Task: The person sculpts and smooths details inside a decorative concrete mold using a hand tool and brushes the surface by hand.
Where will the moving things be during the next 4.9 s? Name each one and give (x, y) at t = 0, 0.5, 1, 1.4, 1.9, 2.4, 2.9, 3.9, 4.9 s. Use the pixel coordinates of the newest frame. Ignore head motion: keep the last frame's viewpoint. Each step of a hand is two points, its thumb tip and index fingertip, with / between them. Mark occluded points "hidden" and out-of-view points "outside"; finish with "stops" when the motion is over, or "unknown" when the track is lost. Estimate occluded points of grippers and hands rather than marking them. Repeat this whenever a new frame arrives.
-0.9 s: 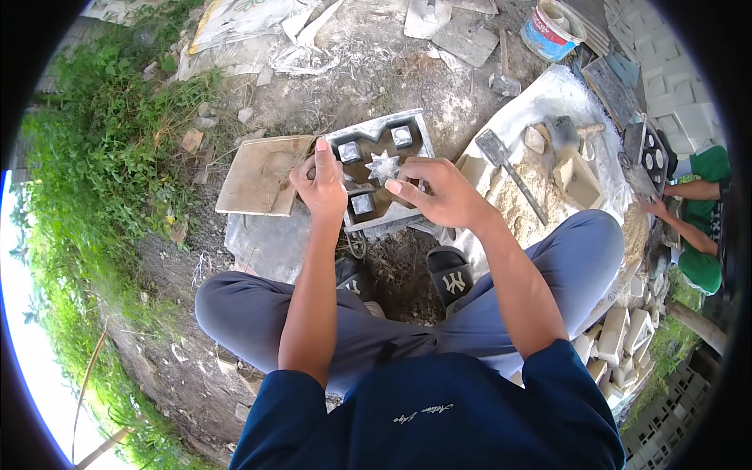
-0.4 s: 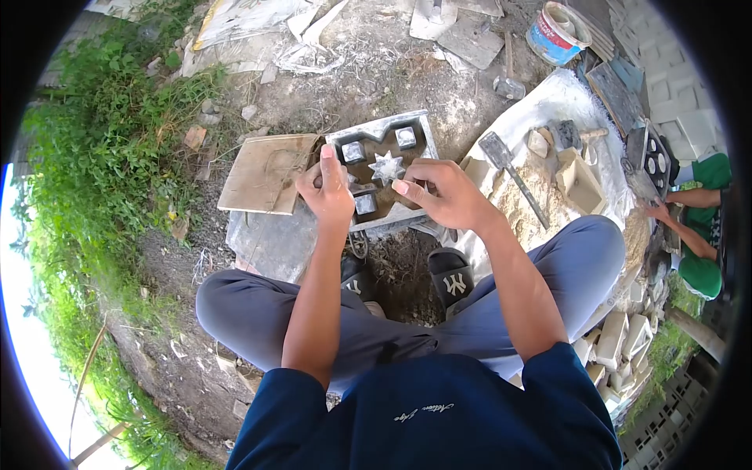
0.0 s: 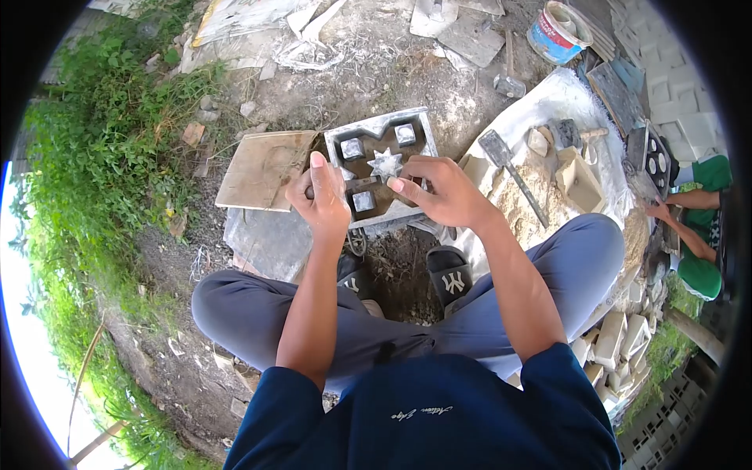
flat metal tamping tool with block head: (349, 186) (347, 184) (345, 187) (343, 186) (325, 185) (354, 176) (468, 141) (425, 147) (429, 158)
left hand: (318, 158)/(320, 192) (308, 150)/(322, 188) (307, 135)/(320, 174) (310, 139)/(315, 180) (273, 150)/(293, 193) (283, 143)/(323, 189) (260, 135)/(315, 119) (326, 132)/(346, 143) (332, 127)/(351, 139)
right hand: (391, 186)/(409, 188) (394, 190)/(409, 194) (395, 186)/(413, 188) (396, 185)/(413, 187) (383, 173)/(389, 163) (380, 192)/(374, 166) (448, 137)/(442, 134) (404, 130)/(414, 160) (406, 138)/(414, 166)

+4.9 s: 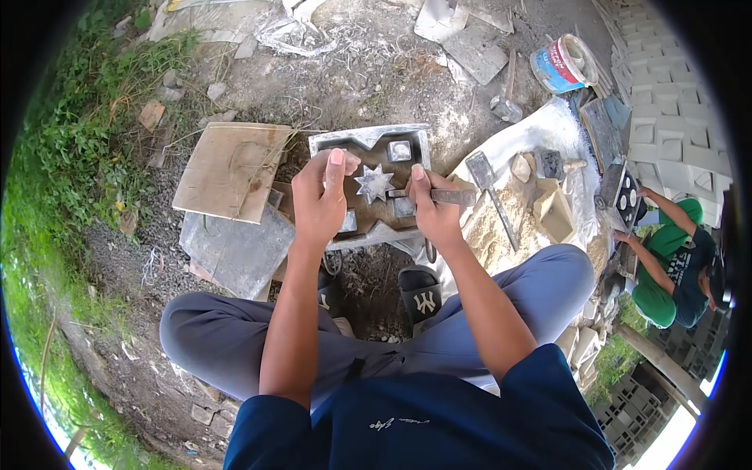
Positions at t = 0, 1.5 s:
flat metal tamping tool with block head: (437, 195) (417, 226)
right hand: (417, 169)/(417, 200) (393, 210)/(414, 226)

